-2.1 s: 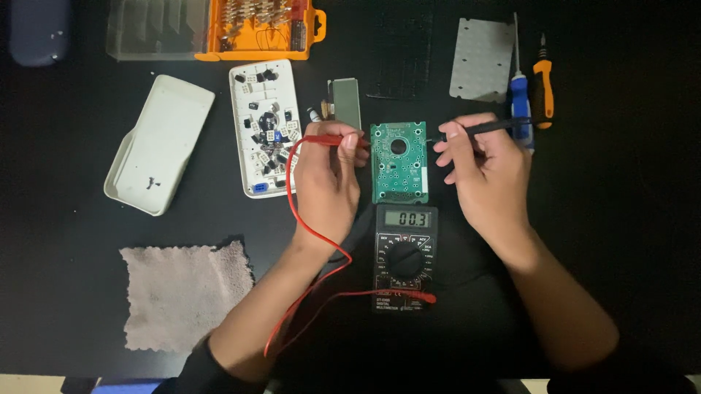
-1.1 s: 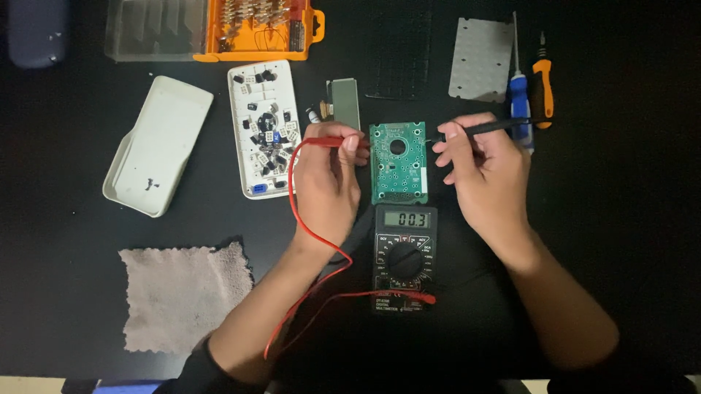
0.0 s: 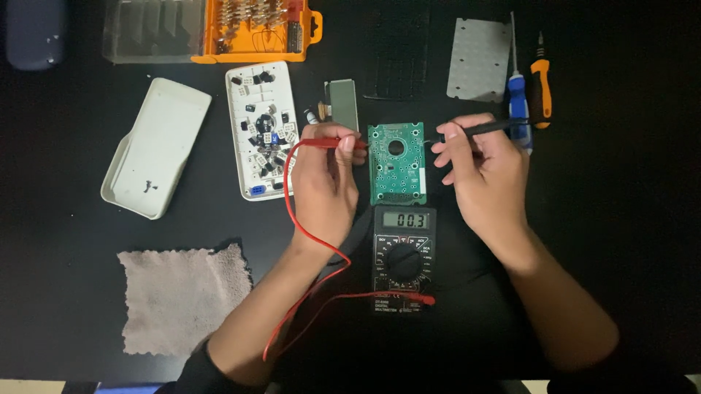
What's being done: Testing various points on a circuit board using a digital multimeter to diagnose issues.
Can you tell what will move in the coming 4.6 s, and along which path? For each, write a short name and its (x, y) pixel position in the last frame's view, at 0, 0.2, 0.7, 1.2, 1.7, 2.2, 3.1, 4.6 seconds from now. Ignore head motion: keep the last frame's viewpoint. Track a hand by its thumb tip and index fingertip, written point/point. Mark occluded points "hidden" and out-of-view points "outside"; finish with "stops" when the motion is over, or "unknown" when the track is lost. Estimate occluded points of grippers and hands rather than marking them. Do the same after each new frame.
red multimeter probe: (332, 143) (331, 143) (332, 143) (332, 142) (332, 144) (332, 142) (333, 143) (398, 273)
black multimeter probe: (474, 130) (474, 131) (474, 130) (474, 130) (474, 131) (476, 129) (476, 130) (434, 173)
left hand: (343, 136)/(351, 140) (345, 135)/(353, 138) (345, 137)/(352, 139) (345, 135)/(352, 138) (345, 135)/(351, 141) (344, 134)/(352, 139) (346, 134)/(354, 142) (395, 267)/(404, 265)
right hand: (454, 128)/(441, 134) (454, 127)/(442, 131) (453, 128)/(442, 131) (454, 127)/(442, 132) (453, 128)/(444, 132) (452, 126)/(442, 132) (452, 127)/(442, 133) (412, 157)/(403, 151)

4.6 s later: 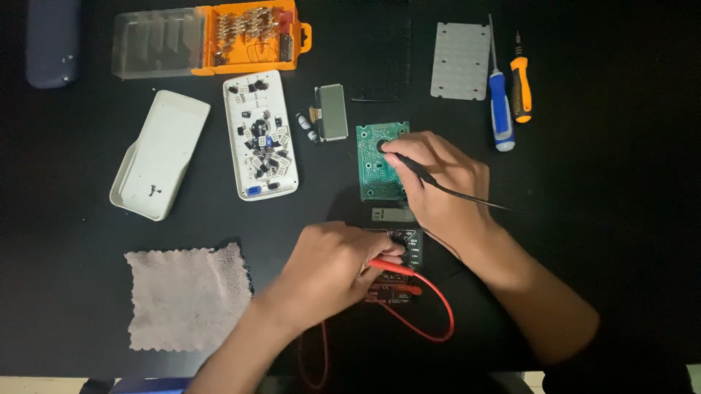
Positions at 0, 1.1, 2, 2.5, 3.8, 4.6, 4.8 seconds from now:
red multimeter probe: (386, 266) (307, 149) (313, 143) (317, 143) stops
black multimeter probe: (414, 167) (460, 125) (454, 126) stops
left hand: (383, 260)/(391, 258) (329, 138)/(319, 124) (335, 140)/(323, 130) (339, 141)/(331, 135) stops
right hand: (392, 153)/(384, 147) (441, 120)/(427, 127) (434, 122)/(424, 127) stops

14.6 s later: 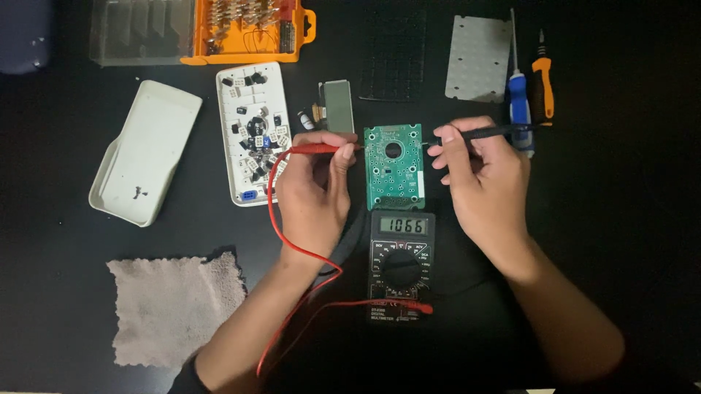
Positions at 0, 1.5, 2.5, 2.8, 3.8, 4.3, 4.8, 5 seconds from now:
red multimeter probe: (324, 149) (325, 149) (379, 260) (406, 308) (411, 300) (306, 245) (318, 163) (316, 161)
black multimeter probe: (473, 134) (474, 134) (499, 148) (491, 171) (448, 190) (499, 132) (479, 134) (477, 136)
left hand: (348, 146)/(343, 142) (346, 147)/(343, 144) (367, 235)/(406, 237) (411, 288)/(410, 269) (415, 273)/(411, 275) (303, 264)/(333, 202) (337, 152)/(337, 143) (339, 153)/(328, 136)
right hand: (449, 131)/(440, 135) (449, 131)/(439, 136) (481, 136)/(461, 125) (457, 153)/(441, 150) (411, 182)/(393, 184) (476, 125)/(473, 132) (457, 128)/(451, 134) (457, 128)/(451, 136)

